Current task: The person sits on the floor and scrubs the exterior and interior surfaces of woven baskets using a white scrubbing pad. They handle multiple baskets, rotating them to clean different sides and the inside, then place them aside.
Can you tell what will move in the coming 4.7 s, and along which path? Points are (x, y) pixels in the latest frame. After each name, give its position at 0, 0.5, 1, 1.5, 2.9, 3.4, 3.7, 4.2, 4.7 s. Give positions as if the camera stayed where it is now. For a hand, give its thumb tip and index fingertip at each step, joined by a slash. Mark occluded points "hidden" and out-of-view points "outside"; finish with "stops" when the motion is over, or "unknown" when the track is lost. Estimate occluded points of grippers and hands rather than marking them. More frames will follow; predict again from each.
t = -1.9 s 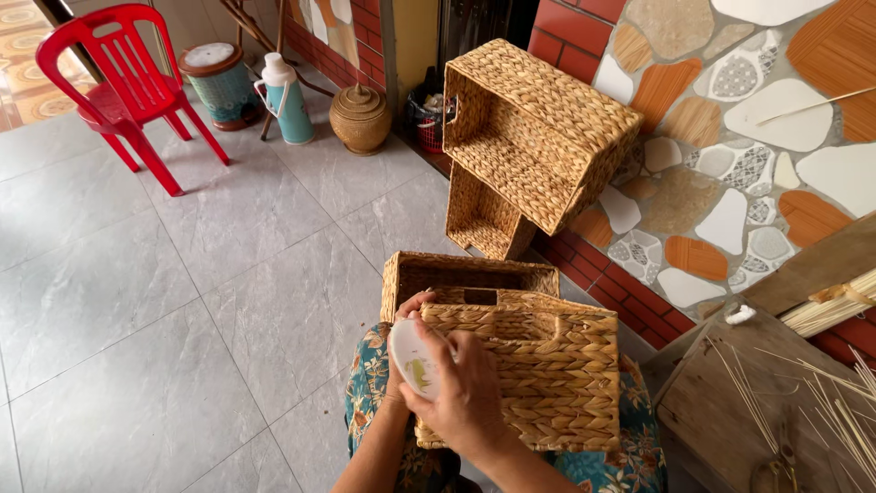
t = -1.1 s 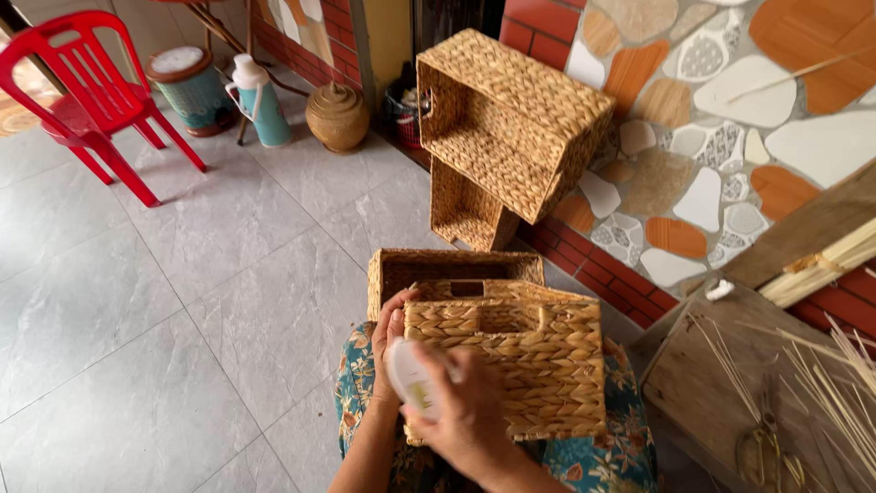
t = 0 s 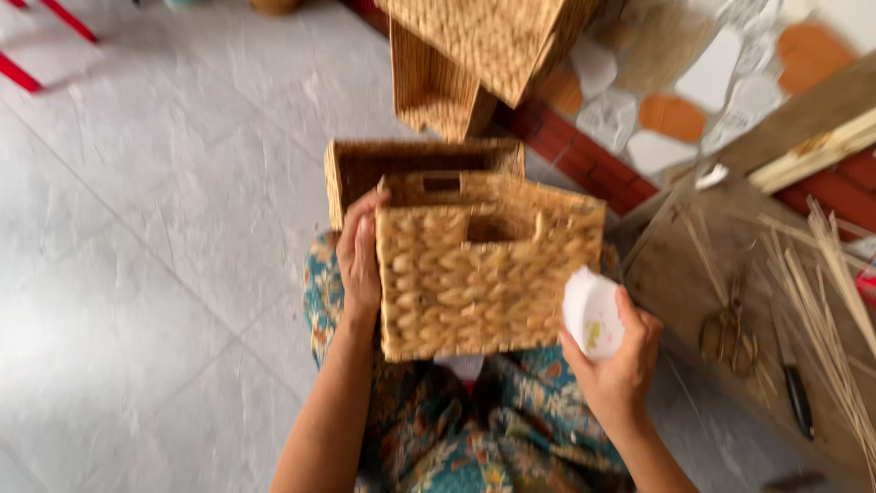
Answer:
white oval scrub brush: (594, 314) (449, 331) (444, 321) (554, 257) (400, 293) (580, 299) (391, 340) (588, 318) (438, 320)
right hand: (555, 335)/(614, 295) (442, 360)/(460, 311) (440, 349)/(475, 296) (524, 280)/(587, 236) (399, 318)/(426, 263) (544, 311)/(607, 273) (398, 367)/(414, 308) (550, 333)/(611, 299) (430, 349)/(449, 298)

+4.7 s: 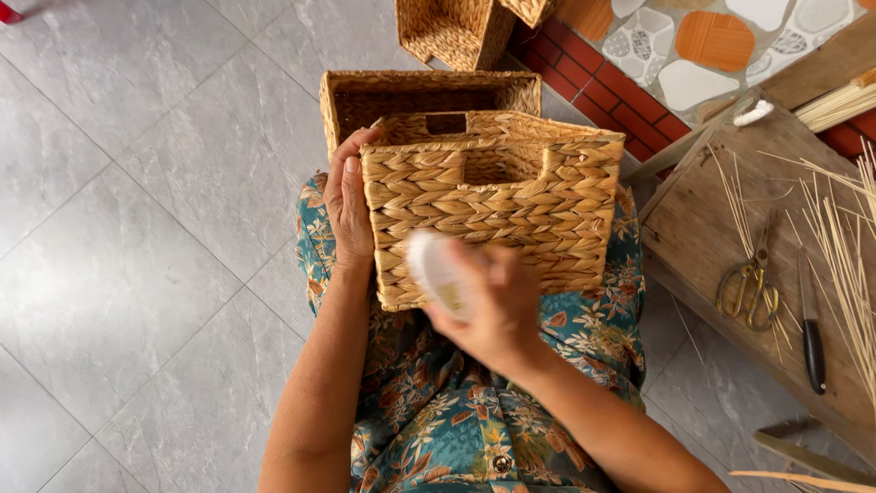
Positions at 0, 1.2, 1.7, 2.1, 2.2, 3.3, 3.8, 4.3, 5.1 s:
woven basket with handle slots: (490, 212) (449, 209) (462, 211) (460, 213) (459, 214) (460, 216) (458, 214) (468, 216) (490, 215)
white oval scrub brush: (441, 275) (695, 243) (695, 243) (695, 243) (695, 243) (695, 243) (695, 243) (695, 243) (686, 213)
metal scissors with brass handles: (751, 281) (739, 274) (793, 308) (641, 284) (640, 276) (640, 262) (695, 273) (740, 284) (752, 293)
right hand: (433, 304)/(453, 251) (721, 290)/(762, 282) (780, 307)/(801, 295) (619, 308)/(663, 265) (621, 301)/(660, 258) (644, 279)/(652, 242) (668, 261)/(708, 243) (722, 300)/(761, 285) (648, 241)/(711, 210)

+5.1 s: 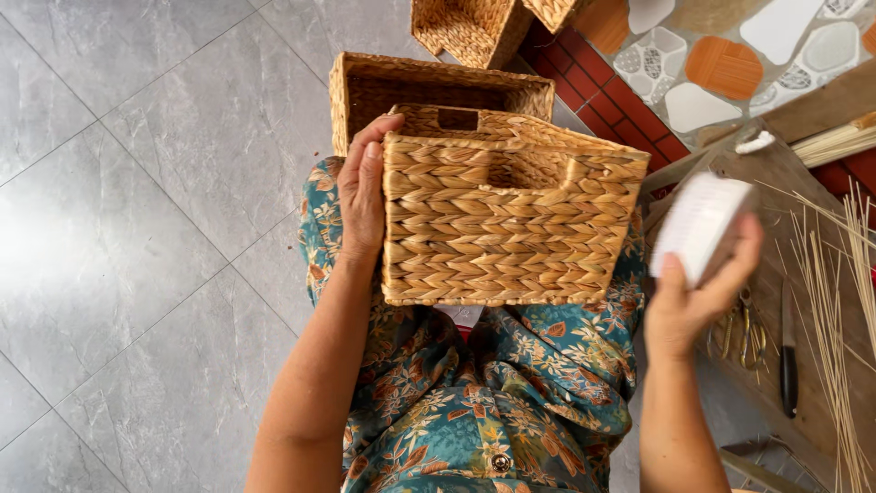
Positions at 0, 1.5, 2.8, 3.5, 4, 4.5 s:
woven basket with handle slots: (506, 212) (502, 213) (519, 204) (475, 174) (473, 239) (470, 242)
white oval scrub brush: (701, 229) (360, 284) (637, 259) (654, 259) (688, 231) (551, 214)
left hand: (372, 147)/(395, 126) (370, 142)/(392, 122) (514, 129)/(520, 85) (497, 38)/(471, 78) (252, 135)/(266, 181) (296, 155)/(315, 186)
right hand: (659, 253)/(726, 228) (380, 313)/(380, 259) (619, 280)/(673, 243) (653, 278)/(666, 245) (700, 254)/(679, 214) (537, 251)/(581, 204)

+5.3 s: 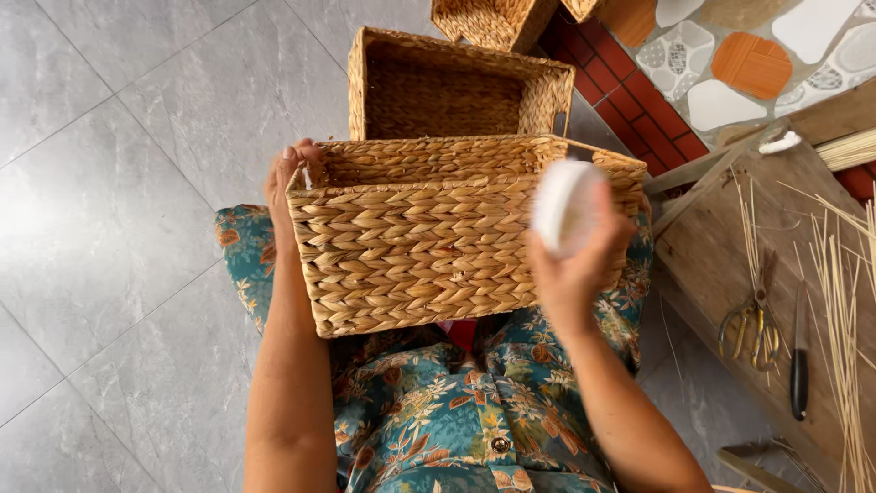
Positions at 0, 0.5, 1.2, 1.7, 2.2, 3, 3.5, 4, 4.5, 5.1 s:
woven basket with handle slots: (458, 240) (445, 239) (472, 238) (475, 227) (475, 226) (479, 227) (474, 232) (466, 231) (488, 230) (400, 224)
white oval scrub brush: (567, 207) (516, 219) (360, 263) (518, 252) (536, 280) (450, 296) (493, 270) (629, 215) (389, 244) (371, 261)
left hand: (282, 148)/(304, 154) (277, 157)/(304, 159) (277, 162)/(297, 146) (343, 155)/(348, 162) (336, 155)/(343, 160) (332, 157)/(341, 160) (327, 157)/(336, 162) (310, 163)/(323, 164) (313, 165)/(327, 162) (243, 161)/(251, 161)
right hand: (535, 227)/(606, 191) (503, 245)/(527, 205) (371, 296)/(367, 244) (504, 274)/(533, 234) (521, 299)/(551, 266) (451, 328)/(457, 294) (481, 299)/(518, 254) (591, 236)/(658, 197) (388, 289)/(402, 225) (352, 312)/(380, 268)

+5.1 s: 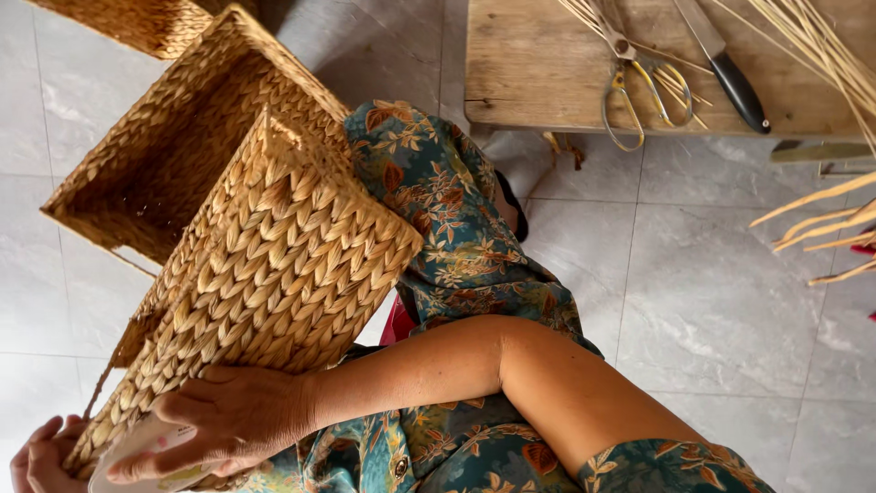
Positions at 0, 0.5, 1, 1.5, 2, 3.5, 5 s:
woven basket with handle slots: (253, 301) (249, 299) (244, 296) (176, 343) (145, 355) (167, 351) (156, 340)
white oval scrub brush: (148, 461) (158, 431) (129, 447) (196, 218) outside outside outside
right hand: (204, 490)/(131, 489) (192, 458)/(173, 444) (167, 481)/(111, 479) (226, 258)/(149, 196) (117, 469)/outside (121, 478)/outside outside

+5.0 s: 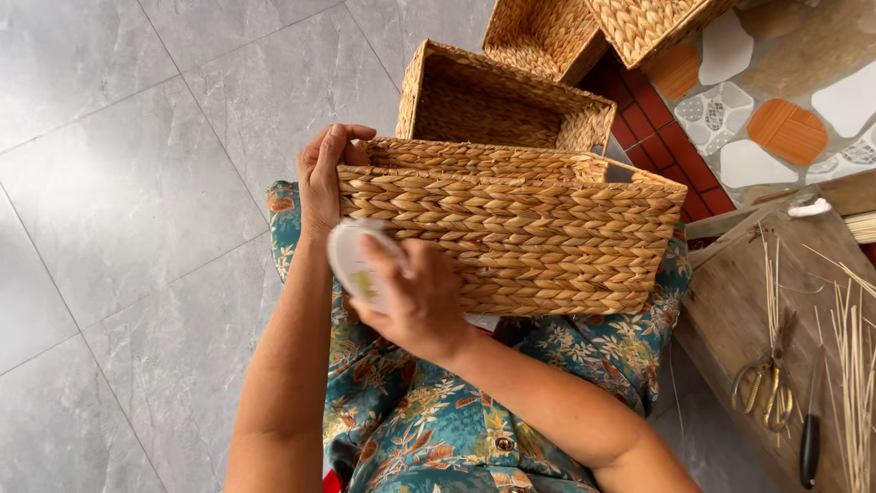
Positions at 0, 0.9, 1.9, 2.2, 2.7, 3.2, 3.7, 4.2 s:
woven basket with handle slots: (506, 230) (501, 239) (499, 242) (497, 244) (503, 235) (509, 236) (506, 242) (519, 251)
white oval scrub brush: (364, 264) (369, 306) (564, 263) (650, 253) (637, 239) (356, 247) (630, 281) (481, 300)
left hand: (337, 129)/(369, 140) (336, 135)/(366, 143) (338, 132)/(369, 142) (341, 132)/(373, 140) (339, 133)/(372, 139) (337, 133)/(367, 141) (341, 135)/(373, 144) (383, 148)/(382, 133)
right hand: (368, 299)/(384, 242) (390, 343)/(380, 292) (544, 281)/(592, 244) (602, 266)/(682, 239) (590, 253)/(662, 222) (362, 277)/(372, 217) (583, 291)/(651, 258) (465, 325)/(505, 285)

